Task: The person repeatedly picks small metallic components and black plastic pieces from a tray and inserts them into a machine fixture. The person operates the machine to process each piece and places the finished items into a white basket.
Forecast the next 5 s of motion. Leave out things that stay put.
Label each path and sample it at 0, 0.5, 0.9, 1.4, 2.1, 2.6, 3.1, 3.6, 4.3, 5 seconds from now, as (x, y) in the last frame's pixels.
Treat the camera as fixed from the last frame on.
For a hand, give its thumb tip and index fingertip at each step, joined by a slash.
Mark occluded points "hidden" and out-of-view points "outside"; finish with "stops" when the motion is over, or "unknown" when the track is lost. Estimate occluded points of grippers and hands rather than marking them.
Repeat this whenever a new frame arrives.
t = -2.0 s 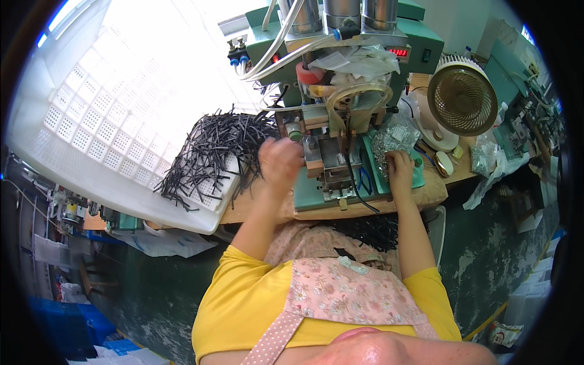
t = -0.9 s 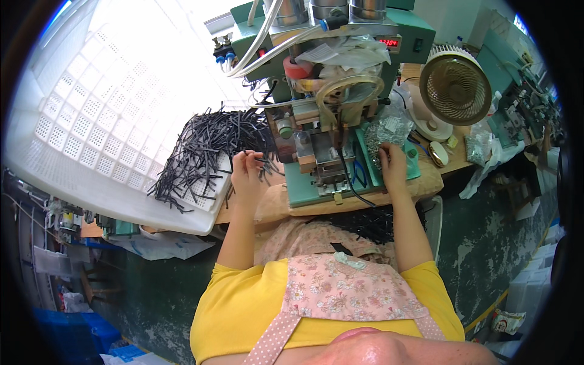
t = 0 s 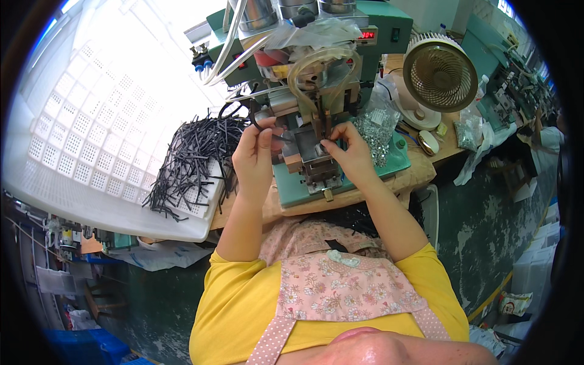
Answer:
black strip: (255, 124) (343, 187) (343, 183) (340, 176) (340, 176) hidden hidden hidden hidden hidden
black strip: hidden hidden hidden hidden (229, 160) (239, 159) (248, 124) (250, 133) (345, 185) (340, 175)
small metal component: hidden hidden hidden hidden hidden (373, 136) (337, 136) (323, 141) hidden hidden
left hand: (266, 130)/(271, 122) (338, 177)/(341, 167) (338, 176)/(341, 167) (228, 126)/(221, 126) (232, 156)/(225, 151) (233, 157)/(236, 151) (257, 129)/(267, 122) (263, 134)/(271, 129) (338, 178)/(342, 168) (213, 132)/(209, 136)
right hand: (323, 143)/(332, 136) (375, 134)/(382, 129) (374, 149)/(373, 142) (371, 147)/(370, 141) (372, 147)/(371, 140) (374, 141)/(375, 135) (338, 140)/(340, 133) (325, 142)/(331, 136) (383, 153)/(382, 146) (372, 144)/(372, 138)

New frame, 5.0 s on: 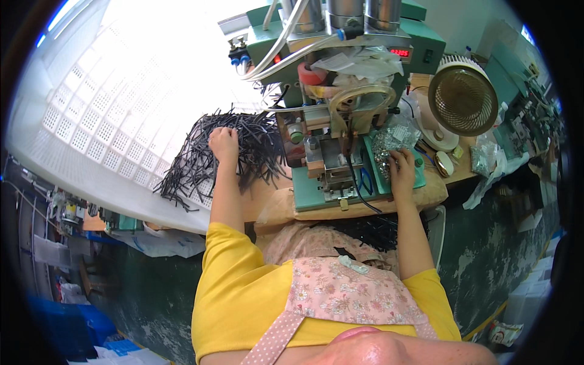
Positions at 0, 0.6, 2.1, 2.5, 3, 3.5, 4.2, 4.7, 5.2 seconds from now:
black strip: hidden (243, 153) (357, 196) (356, 190) (356, 187) (356, 187) hidden hidden hidden
black strip: hidden hidden hidden hidden hidden (254, 138) (281, 132) (357, 197) (356, 188)
left hand: (234, 127)/(230, 130) (248, 151)/(239, 143) (355, 189)/(361, 180) (344, 186)/(348, 180) (252, 137)/(252, 129) (252, 144)/(248, 135) (310, 148)/(314, 140) (355, 184)/(361, 175) (292, 155)/(288, 146)
right hand: (391, 159)/(392, 153) (387, 159)/(389, 155) (409, 166)/(410, 159) (392, 161)/(392, 154) (391, 159)/(393, 152) (390, 159)/(394, 156) (347, 153)/(355, 147) (396, 172)/(399, 164) (391, 161)/(392, 158)

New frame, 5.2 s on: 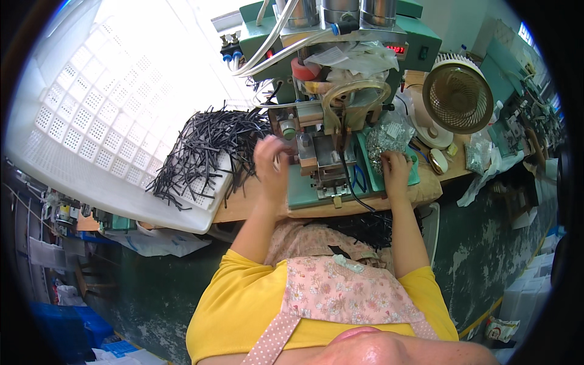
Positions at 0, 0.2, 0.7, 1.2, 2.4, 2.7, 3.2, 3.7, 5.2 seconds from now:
black strip: hidden hidden (238, 135) (284, 156) (350, 184) (350, 184) (350, 184) hidden hidden
black strip: hidden hidden hidden hidden hidden hidden (240, 148) (275, 122) (353, 193)
left hand: (285, 152)/(281, 143) (252, 125)/(249, 121) (242, 136)/(241, 134) (283, 156)/(285, 145) (288, 158)/(284, 148) (251, 132)/(249, 130) (244, 150)/(242, 149) (283, 135)/(289, 129) (348, 184)/(356, 175)
right hand: (385, 158)/(386, 155) (387, 158)/(387, 154) (386, 158)/(387, 154) (349, 152)/(352, 144) (387, 158)/(387, 153) (387, 158)/(388, 153) (384, 159)/(385, 154) (347, 148)/(351, 140) (370, 158)/(369, 148)

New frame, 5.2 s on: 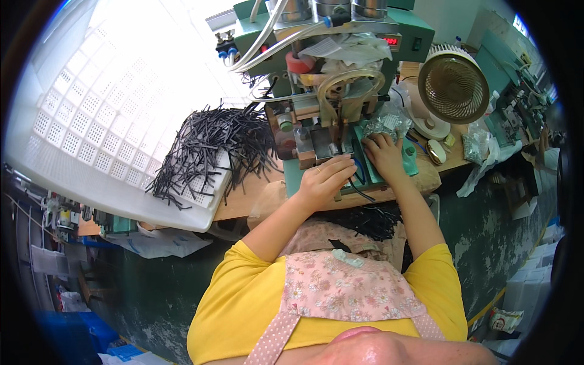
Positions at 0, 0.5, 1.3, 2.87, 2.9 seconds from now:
black strip: hidden (257, 109) (240, 135) (353, 178) (353, 178)
left hand: (346, 176)/(354, 167) (258, 119)/(256, 116) (242, 136)/(243, 126) (261, 139)/(257, 130) (256, 138)/(253, 128)
right hand: (367, 151)/(366, 141) (382, 149)/(383, 145) (367, 142)/(365, 135) (383, 149)/(384, 143) (383, 149)/(384, 143)

